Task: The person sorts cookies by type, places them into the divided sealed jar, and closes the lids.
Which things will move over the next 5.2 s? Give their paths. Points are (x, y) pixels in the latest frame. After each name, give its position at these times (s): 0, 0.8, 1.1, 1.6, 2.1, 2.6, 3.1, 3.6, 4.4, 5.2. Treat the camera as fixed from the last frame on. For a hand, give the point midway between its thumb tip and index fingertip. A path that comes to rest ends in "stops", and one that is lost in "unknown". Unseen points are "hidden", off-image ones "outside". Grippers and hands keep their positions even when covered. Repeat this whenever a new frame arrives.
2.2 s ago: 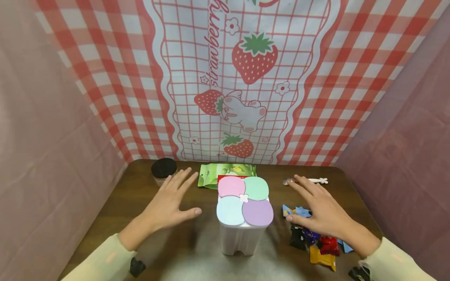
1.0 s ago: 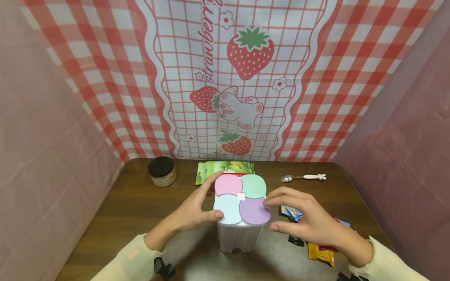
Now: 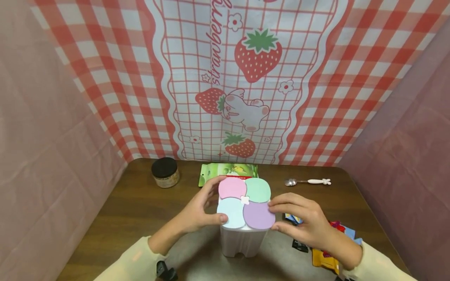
purple flip lid of the jar: (259, 215) (260, 208) (258, 202) (254, 197) stops
left hand: (227, 194) (229, 193) (229, 193) (229, 195) (242, 198) (249, 204) stops
right hand: (269, 218) (272, 205) (270, 195) (264, 187) (264, 187) (264, 186) (273, 186) (321, 203) (340, 224) (336, 222)

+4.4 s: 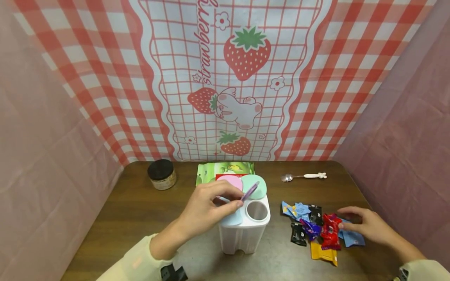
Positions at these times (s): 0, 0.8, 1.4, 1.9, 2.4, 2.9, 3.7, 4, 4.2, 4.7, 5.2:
red wrapped cookie: (331, 223) (328, 221) (322, 198) (295, 193) (269, 200) (253, 210) (246, 213) (247, 214) (243, 216) hidden hidden
right hand: (336, 218) (333, 216) (326, 194) (302, 182) (282, 193) (262, 206) (260, 211) (259, 213) (258, 215) (266, 209) (297, 203)

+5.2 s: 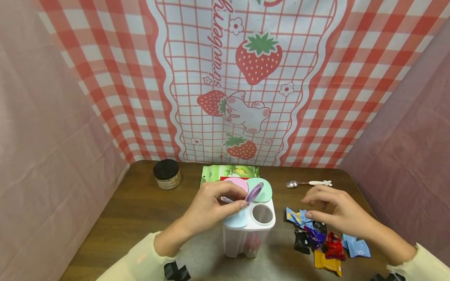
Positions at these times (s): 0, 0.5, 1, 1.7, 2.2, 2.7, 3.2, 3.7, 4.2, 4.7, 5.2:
red wrapped cookie: (334, 247) (334, 247) (332, 245) (332, 245) (333, 243) (333, 226) (313, 205) (293, 197) (273, 205) (267, 210) (263, 211)
right hand: (303, 209) (330, 224) (332, 238) (330, 239) (332, 237) (330, 221) (311, 201) (293, 195) (274, 204) (264, 211) (266, 213)

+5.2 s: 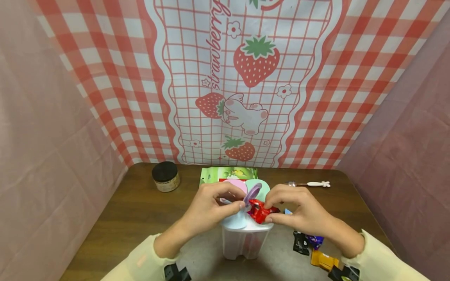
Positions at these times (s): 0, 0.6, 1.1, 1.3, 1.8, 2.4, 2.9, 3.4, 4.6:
right hand: (265, 214) (266, 214) (268, 217) (270, 217) (269, 215) (266, 213) (267, 219) (294, 211) (315, 242)

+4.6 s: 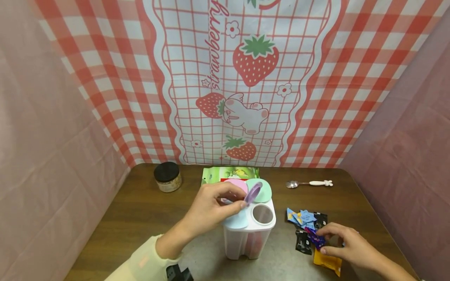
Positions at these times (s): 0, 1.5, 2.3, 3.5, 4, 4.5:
purple wrapped cookie: (316, 238) (315, 236) (318, 219) (285, 198) (268, 208) (263, 212)
right hand: (317, 242) (314, 238) (316, 221) (293, 196) (274, 204) (266, 212)

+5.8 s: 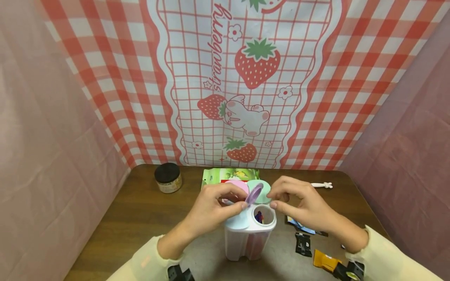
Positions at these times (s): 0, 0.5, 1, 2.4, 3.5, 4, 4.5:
purple flip lid of the jar: (255, 194) (256, 195) (255, 196) (263, 215) stops
left hand: (247, 201) (248, 202) (247, 203) (228, 197) (228, 202) (224, 193) (220, 190)
right hand: (270, 201) (264, 182) (263, 186) (275, 217) (268, 200) (279, 203) (280, 239)

